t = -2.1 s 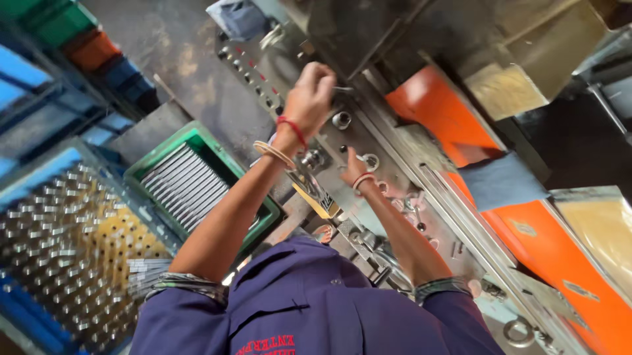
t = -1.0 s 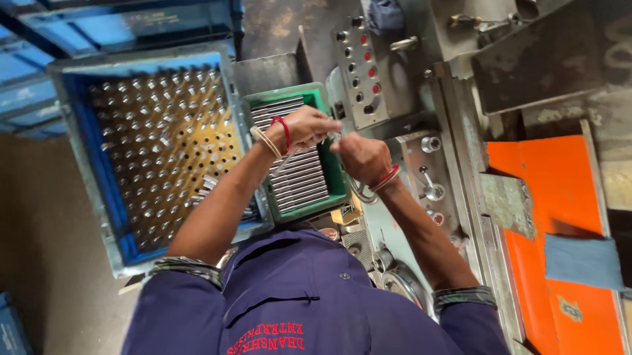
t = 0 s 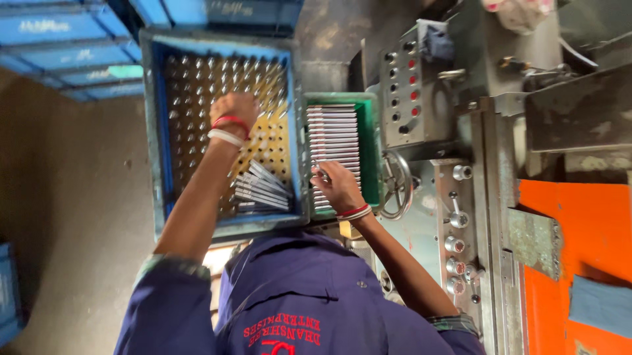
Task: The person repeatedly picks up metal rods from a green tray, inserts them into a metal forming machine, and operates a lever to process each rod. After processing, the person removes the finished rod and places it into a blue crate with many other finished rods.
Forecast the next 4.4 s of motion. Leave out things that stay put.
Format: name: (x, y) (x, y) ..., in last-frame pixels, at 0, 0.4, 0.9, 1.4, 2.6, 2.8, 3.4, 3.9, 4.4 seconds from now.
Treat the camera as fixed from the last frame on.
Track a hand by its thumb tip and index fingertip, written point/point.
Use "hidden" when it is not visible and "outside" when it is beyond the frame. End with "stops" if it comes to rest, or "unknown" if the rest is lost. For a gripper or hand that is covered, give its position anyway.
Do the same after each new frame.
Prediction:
steel rod: (320, 174) (327, 141) (365, 168) (393, 191) (328, 121) (293, 141) (491, 183) outside hidden
left hand: (257, 100)/(248, 105) (313, 116)/(308, 129) (360, 135)/(363, 144) (402, 161)/(390, 169) (330, 106)/(332, 113) (293, 116)/(296, 118) (537, 152)/(535, 149) outside outside
right hand: (312, 180)/(316, 169) (338, 162)/(344, 161) (377, 187)/(383, 192) (399, 207)/(395, 205) (427, 275)/(413, 288) (400, 328)/(394, 332) outside outside outside

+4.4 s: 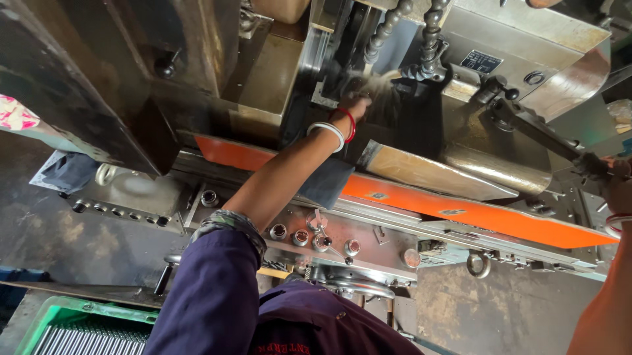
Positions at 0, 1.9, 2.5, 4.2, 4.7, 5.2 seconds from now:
steel rod: hidden hidden (381, 119) (378, 115) (384, 115) (378, 79)
steel rod: hidden hidden (381, 83) (379, 79) (372, 82) (365, 84)
left hand: (378, 89)/(375, 85) (385, 89)/(385, 92) (373, 63)/(378, 74) (354, 54)/(361, 63) (363, 75)/(368, 85) (355, 65)/(357, 66)

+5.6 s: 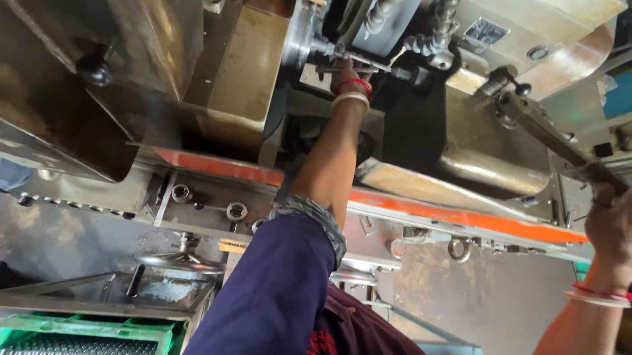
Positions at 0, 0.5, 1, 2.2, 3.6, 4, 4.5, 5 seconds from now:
steel rod: (352, 70) (367, 99) (65, 226) outside hidden hidden hidden hidden
left hand: (344, 48)/(344, 45) (394, 72)/(394, 65) (82, 207)/(87, 210) outside outside outside outside outside
right hand: (600, 193)/(609, 193) (288, 248)/(288, 227) (181, 243)/(179, 223) outside outside outside outside outside

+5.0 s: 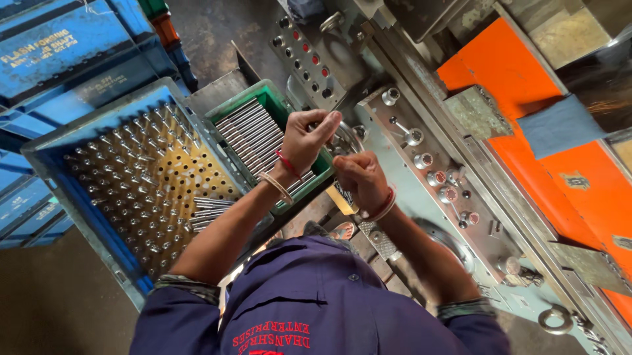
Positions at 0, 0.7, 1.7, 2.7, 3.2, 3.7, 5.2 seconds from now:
steel rod: (334, 111) (229, 148) (607, 56) hidden hidden hidden (591, 133)
left hand: (336, 115)/(332, 138) (223, 126)/(228, 126) outside (607, 130)/(603, 130) (600, 131)/(596, 130) (626, 103)/(623, 107) outside
right hand: (341, 160)/(353, 182) (406, 250)/(407, 263) outside outside unknown

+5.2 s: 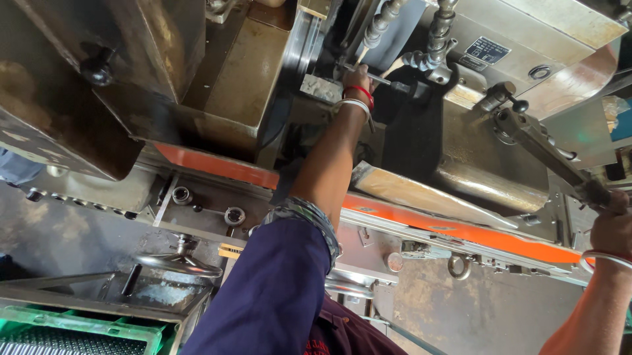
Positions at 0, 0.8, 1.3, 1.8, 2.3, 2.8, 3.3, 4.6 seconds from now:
steel rod: (375, 78) (375, 77) (378, 115) (369, 100) (359, 84) stops
steel rod: (370, 122) (371, 112) (365, 100) (360, 87) (373, 75) (367, 77) stops
left hand: (367, 52)/(372, 67) (358, 48)/(371, 59) (360, 60)/(368, 75) (347, 59)/(349, 72) (342, 60)/(352, 57) (344, 62)/(343, 58) (339, 65)/(339, 61) (339, 61)/(342, 59)
right hand: (617, 202)/(614, 220) (611, 201)/(606, 203) (597, 204)/(595, 207) (601, 189)/(611, 194) (601, 184)/(607, 191) (604, 203)/(602, 216) unknown

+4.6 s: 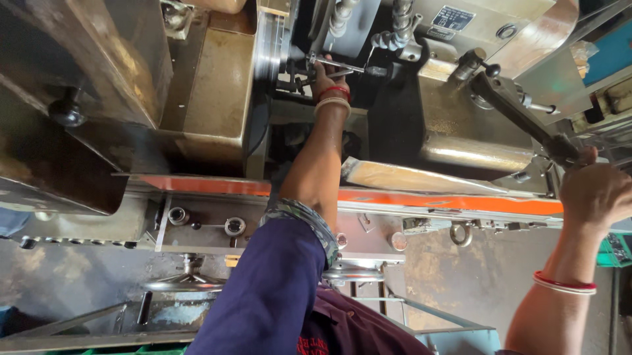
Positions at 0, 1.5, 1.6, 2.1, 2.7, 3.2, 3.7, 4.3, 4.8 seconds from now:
right hand: (592, 161)/(595, 184) (605, 134)/(599, 156) (605, 134)/(600, 153) (588, 158)/(592, 176) (587, 162)/(587, 184) (587, 168)/(589, 181) stops

